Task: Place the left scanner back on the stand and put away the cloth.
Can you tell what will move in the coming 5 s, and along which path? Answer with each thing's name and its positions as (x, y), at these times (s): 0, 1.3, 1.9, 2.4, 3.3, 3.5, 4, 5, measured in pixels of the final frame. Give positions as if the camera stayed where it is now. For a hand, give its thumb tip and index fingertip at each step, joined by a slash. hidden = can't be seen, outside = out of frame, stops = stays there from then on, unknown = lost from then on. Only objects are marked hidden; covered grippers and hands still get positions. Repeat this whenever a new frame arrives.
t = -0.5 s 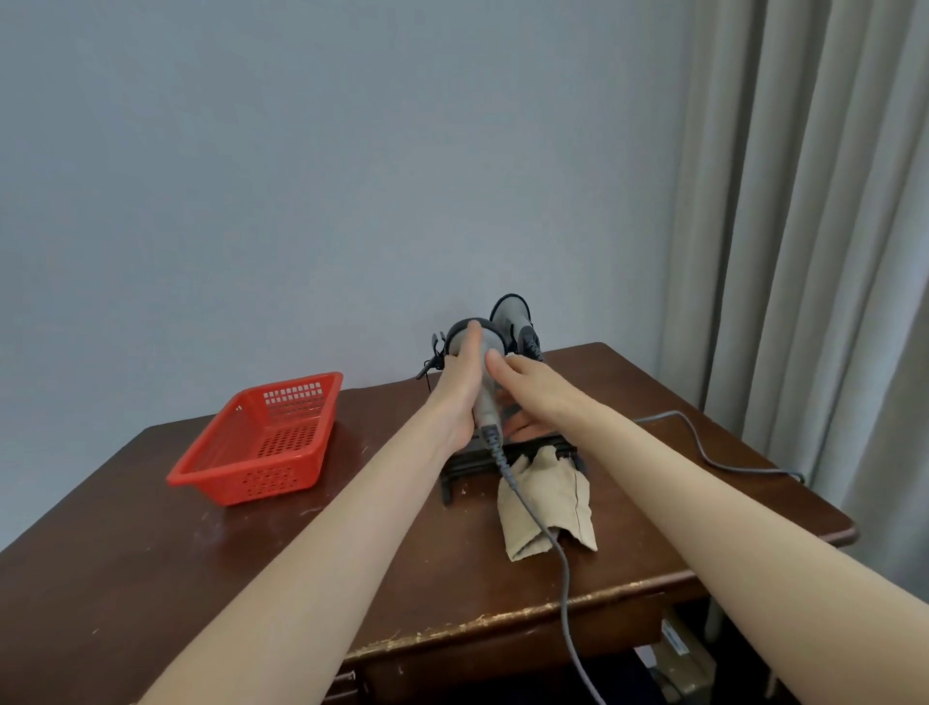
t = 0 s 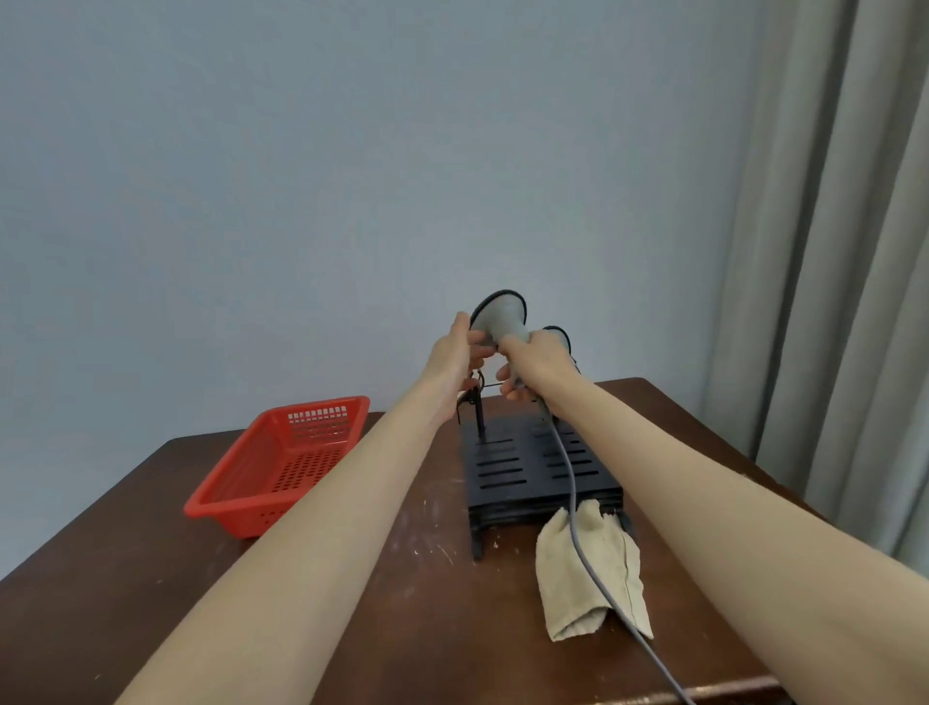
gray corded barcode scanner: (507, 329) (473, 351) (470, 364) stops
beige cloth: (589, 573) (589, 573) (589, 573) (589, 573) (589, 573) (589, 573) (582, 572) (569, 387)
left hand: (465, 316)/(492, 336) (486, 416)/(465, 418) (484, 418)/(465, 419) (483, 419)/(464, 419) (457, 403)/(444, 383) (455, 400)/(451, 372) (552, 501)/(573, 506) (581, 368)/(570, 392)
right hand: (506, 346)/(503, 356) (475, 366)/(478, 356) (469, 374)/(477, 371) (468, 381)/(476, 371) (481, 365)/(514, 354) (509, 380)/(526, 369) (559, 524)/(616, 549) (593, 348)/(592, 353)

